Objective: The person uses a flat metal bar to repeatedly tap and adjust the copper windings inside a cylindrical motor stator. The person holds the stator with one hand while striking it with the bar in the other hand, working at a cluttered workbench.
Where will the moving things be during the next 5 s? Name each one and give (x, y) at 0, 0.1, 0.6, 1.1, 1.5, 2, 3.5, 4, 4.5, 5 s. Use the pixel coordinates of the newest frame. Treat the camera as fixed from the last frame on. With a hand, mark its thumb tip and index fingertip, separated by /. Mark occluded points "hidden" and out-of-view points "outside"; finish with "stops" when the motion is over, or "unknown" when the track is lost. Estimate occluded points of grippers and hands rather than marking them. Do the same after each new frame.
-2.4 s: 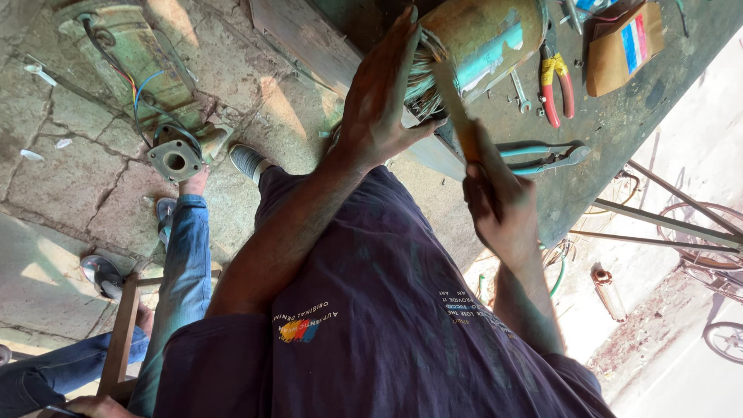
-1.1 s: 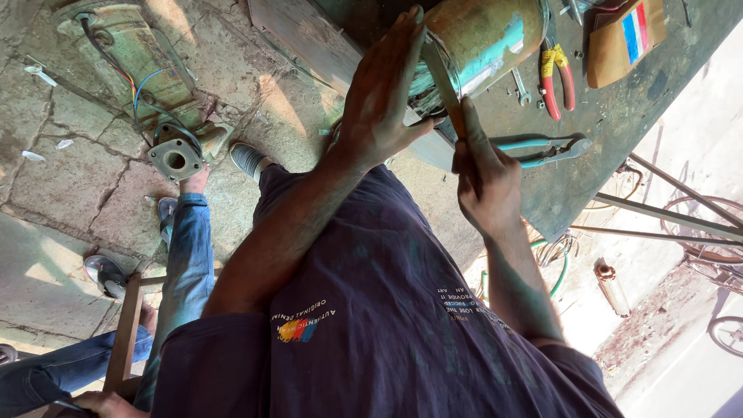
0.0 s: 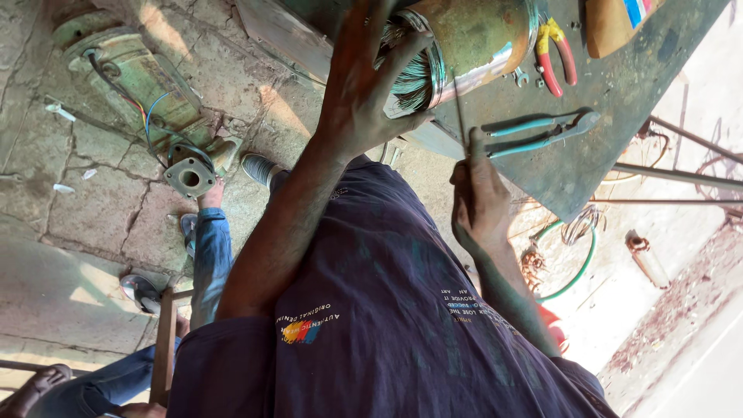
cylindrical motor stator: (464, 46) (470, 46) (489, 49) (482, 45) stops
flat metal bar: (462, 125) (459, 124) (468, 127) (464, 107) (465, 127) (463, 111) (467, 84) (455, 71) (460, 51) (446, 33)
left hand: (428, 120)/(418, 42) (432, 119)/(422, 31) (449, 110)/(430, 17) (449, 114)/(424, 15) (447, 113)/(423, 20) (445, 116)/(417, 20) (440, 118)/(414, 28) (443, 118)/(415, 29) (446, 120)/(419, 30) (448, 118)/(412, 27)
right hand: (468, 175)/(479, 123) (466, 184)/(475, 129) (466, 183)/(476, 132) (467, 152)/(470, 103) (467, 179)/(473, 127) (458, 154)/(471, 106) (473, 145)/(482, 86) (475, 131)/(470, 74) (493, 121)/(475, 55) (486, 93)/(457, 31)

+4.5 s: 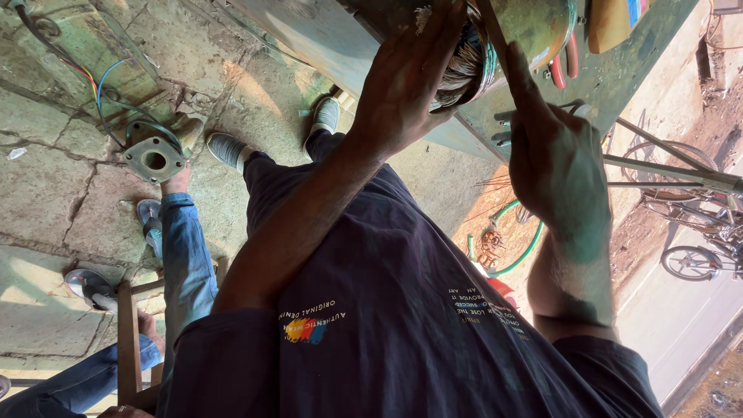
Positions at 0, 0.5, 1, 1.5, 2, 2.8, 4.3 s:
cylindrical motor stator: (506, 35) (507, 36) (511, 35) (502, 40) (516, 43) (524, 49) (524, 55)
flat metal bar: (497, 41) (489, 20) (480, 12) (502, 98) (548, 111) (545, 121) (501, 123)
left hand: (460, 111)/(452, 14) (461, 110)/(445, 10) (461, 111)/(437, 9) (463, 115)/(435, 12) (470, 128)/(469, 12) (448, 84)/(508, 56) (484, 117)/(492, 19)
right hand: (523, 117)/(516, 46) (523, 87)/(504, 19) (532, 68)/outside (511, 161)/(514, 107) (537, 172)/(557, 117) (532, 188)/(565, 130) (487, 168)/(509, 133)

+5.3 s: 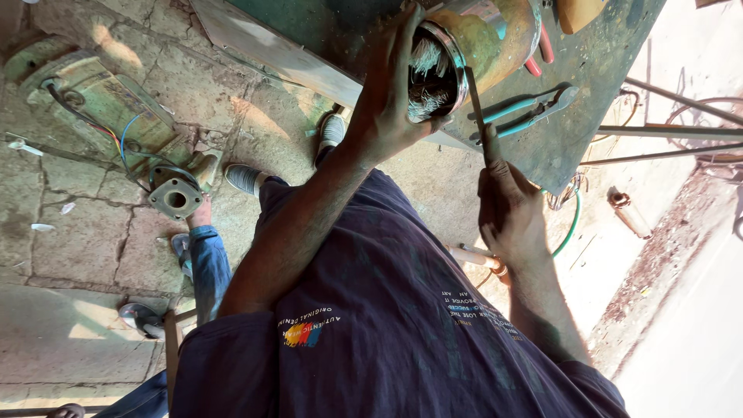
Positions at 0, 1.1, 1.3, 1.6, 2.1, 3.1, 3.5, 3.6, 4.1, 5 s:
flat metal bar: (478, 116) (486, 82) (486, 82) (493, 75) (498, 40) (479, 24) (514, 1) (486, 51) (467, 76) (471, 97)
left hand: (458, 119)/(412, 20) (454, 119)/(411, 36) (453, 121)/(413, 34) (451, 124)/(418, 39) (450, 122)/(404, 35) (450, 125)/(402, 39) (447, 135)/(412, 38) (449, 136)/(413, 35) (455, 134)/(415, 44) (454, 131)/(407, 42)
right hand: (487, 181)/(481, 141) (514, 137)/(509, 77) (513, 136)/(520, 68) (563, 118)/(527, 84) (569, 59)/(527, 29) (580, 41)/(497, 4) (568, 70)/(546, 2) (523, 103)/(507, 41) (511, 140)/(484, 80) (497, 165)/(497, 110)

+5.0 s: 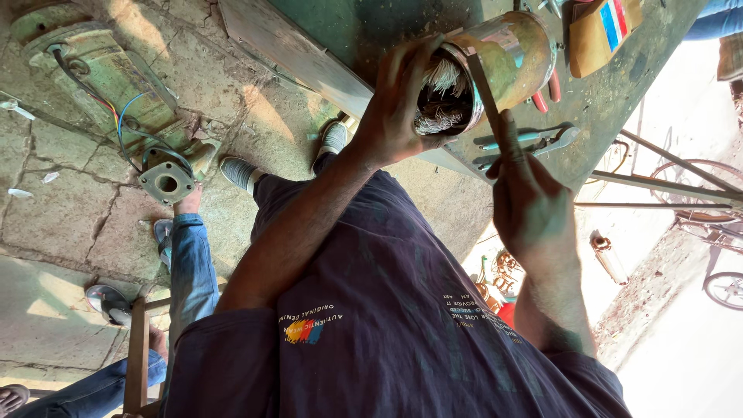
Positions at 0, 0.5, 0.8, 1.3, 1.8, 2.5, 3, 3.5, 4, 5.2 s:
cylindrical motor stator: (488, 72) (493, 72) (495, 70) (511, 71) (512, 70) (507, 66) (514, 66) (512, 63) (510, 67) (511, 61)
flat metal bar: (488, 100) (487, 81) (529, 137) (511, 133) (496, 120) (495, 108) (496, 78) (502, 95) (489, 65) (491, 81)
left hand: (462, 137)/(433, 41) (463, 140)/(440, 40) (463, 136)/(442, 38) (458, 122)/(469, 43) (467, 139)/(460, 34) (464, 130)/(458, 34) (469, 133)/(461, 33) (468, 130)/(462, 31) (469, 135)/(463, 40) (466, 127)/(461, 30)
right hand: (503, 170)/(512, 115) (496, 156)/(501, 96) (544, 195)/(549, 147) (513, 186)/(521, 137) (496, 181)/(505, 133) (506, 158)/(505, 113) (515, 149)/(514, 107) (514, 142)/(512, 92) (505, 136)/(506, 87) (495, 149)/(505, 100)

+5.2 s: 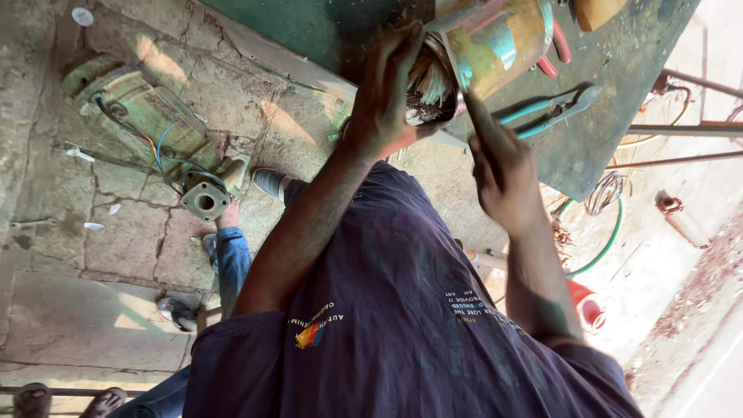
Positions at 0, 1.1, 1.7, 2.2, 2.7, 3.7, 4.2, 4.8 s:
cylindrical motor stator: (483, 51) (468, 49) (460, 38) (470, 37) (478, 52) (476, 53) (486, 49) (491, 49)
flat metal bar: (460, 79) (469, 159) (467, 124) (452, 124) (463, 109) (459, 123) (471, 94) (483, 94)
left hand: (453, 124)/(418, 34) (423, 115)/(447, 40) (425, 117)/(419, 11) (442, 114)/outside (448, 111)/(427, 13) (444, 111)/(432, 11) (454, 110)/(434, 13) (455, 112)/(436, 13)
right hand: (477, 147)/(477, 96) (472, 212)/(479, 172) (470, 186)/(476, 136) (461, 184)/(467, 141) (467, 173)/(478, 131) (460, 172)/(470, 130) (469, 163)/(484, 108) (485, 163)/(500, 111)

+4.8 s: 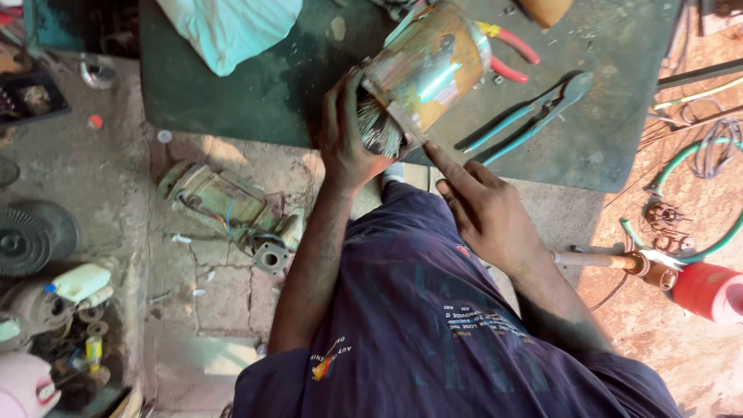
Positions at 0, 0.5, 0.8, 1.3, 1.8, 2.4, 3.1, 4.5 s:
cylindrical motor stator: (423, 77) (424, 76) (425, 76) (414, 78) (415, 86) (410, 90) (397, 72) (405, 87)
flat metal bar: (411, 129) (414, 139) (391, 110) (385, 112) (395, 127) (438, 112) (692, 374) (519, 322)
left hand: (418, 140)/(353, 75) (416, 141)/(355, 74) (417, 151)/(353, 79) (411, 155)/(348, 75) (415, 152)/(348, 79) (413, 152)/(340, 85) (396, 141)/(343, 79) (403, 149)/(340, 79)
right hand: (439, 188)/(432, 139) (448, 204)/(438, 152) (432, 172)/(416, 119) (431, 179)/(407, 117) (425, 186)/(415, 129) (457, 171)/(466, 96) outside (657, 400)/(660, 415)

